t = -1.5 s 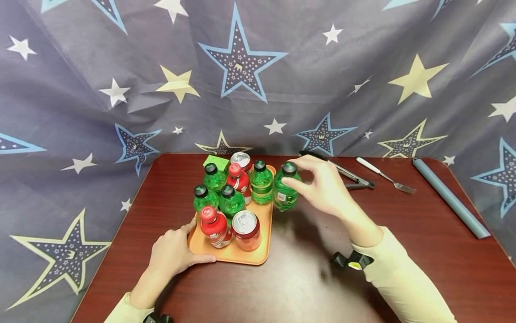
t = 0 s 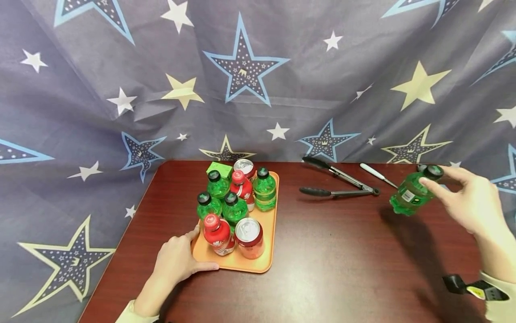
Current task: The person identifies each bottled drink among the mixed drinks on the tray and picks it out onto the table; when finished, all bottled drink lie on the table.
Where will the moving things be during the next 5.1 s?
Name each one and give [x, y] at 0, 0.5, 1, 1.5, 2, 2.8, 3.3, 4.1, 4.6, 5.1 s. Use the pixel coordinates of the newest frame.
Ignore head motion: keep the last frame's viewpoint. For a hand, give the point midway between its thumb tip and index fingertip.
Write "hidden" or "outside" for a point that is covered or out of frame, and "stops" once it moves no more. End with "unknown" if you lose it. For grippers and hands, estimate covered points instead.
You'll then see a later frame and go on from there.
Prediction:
green plastic bottle with black cap: [414, 192] [438, 202] [445, 208] [445, 211] stops
right hand: [421, 173] [444, 184] [455, 192] [455, 195] [454, 195] [420, 139] [361, 130] [288, 147] [267, 162] [257, 172]

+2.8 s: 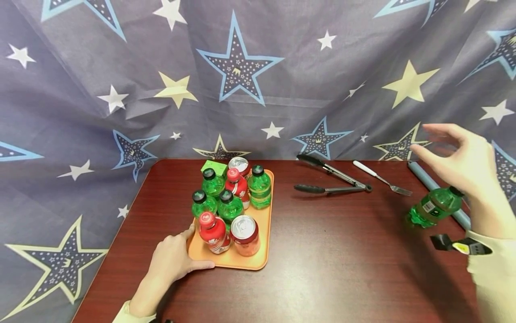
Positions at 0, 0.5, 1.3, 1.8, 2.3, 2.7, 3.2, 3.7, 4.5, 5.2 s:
green plastic bottle with black cap: [260, 188] [260, 188] [260, 188] [260, 188] [260, 188] [260, 188] [260, 188] [260, 188] [263, 184] [310, 159]
right hand: [411, 137] [354, 128] [283, 145] [262, 160] [252, 170] [249, 175] [248, 178] [248, 183] [251, 182] [298, 156]

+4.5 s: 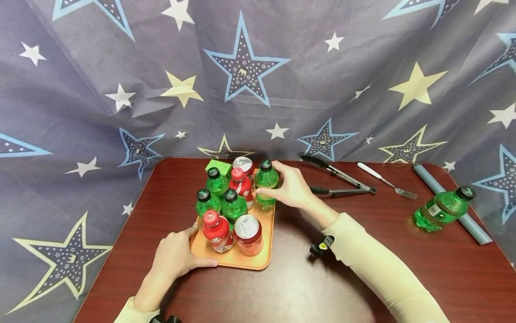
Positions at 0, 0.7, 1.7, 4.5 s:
green plastic bottle with black cap: [267, 184] [314, 160] [413, 161] [460, 236]
right hand: [255, 182] [303, 157] [402, 151] [450, 223]

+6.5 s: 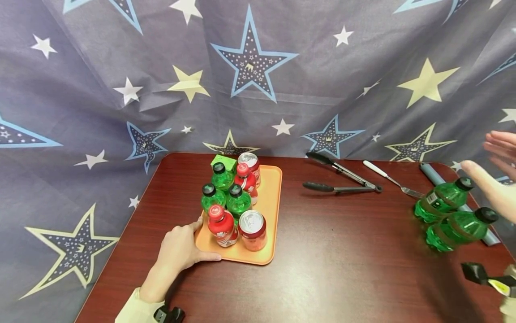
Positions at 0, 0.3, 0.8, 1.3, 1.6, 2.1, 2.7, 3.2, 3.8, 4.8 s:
red bottle with red cap: [246, 182] [246, 182] [246, 182] [246, 182] [246, 182] [247, 182] [251, 182] [252, 183] [274, 173] [354, 160]

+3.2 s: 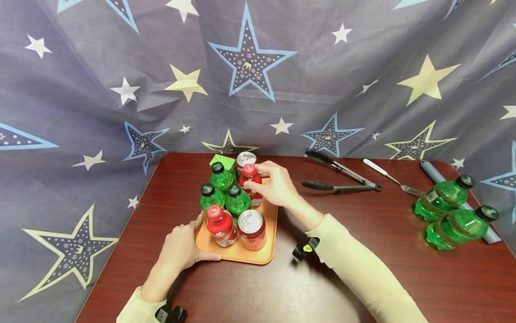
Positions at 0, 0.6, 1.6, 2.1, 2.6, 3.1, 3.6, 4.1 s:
red bottle with red cap: [252, 183] [273, 173] [353, 159] [382, 167] [404, 179] [409, 187] [409, 194] [412, 195]
right hand: [242, 176] [265, 163] [349, 147] [379, 153] [406, 163] [412, 173] [411, 181] [419, 172]

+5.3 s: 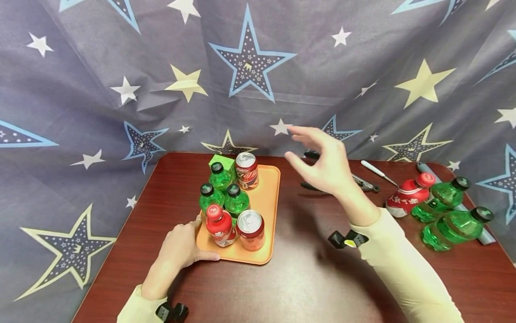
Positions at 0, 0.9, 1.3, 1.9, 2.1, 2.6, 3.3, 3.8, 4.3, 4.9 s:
green plastic bottle with black cap: [236, 202] [236, 202] [236, 202] [236, 201] [236, 201] [243, 192] [271, 175] [302, 170] [341, 170] [378, 181]
right hand: [283, 141] [230, 185] [227, 194] [227, 200] [226, 201] [232, 188] [259, 166] [292, 160] [331, 157] [371, 169]

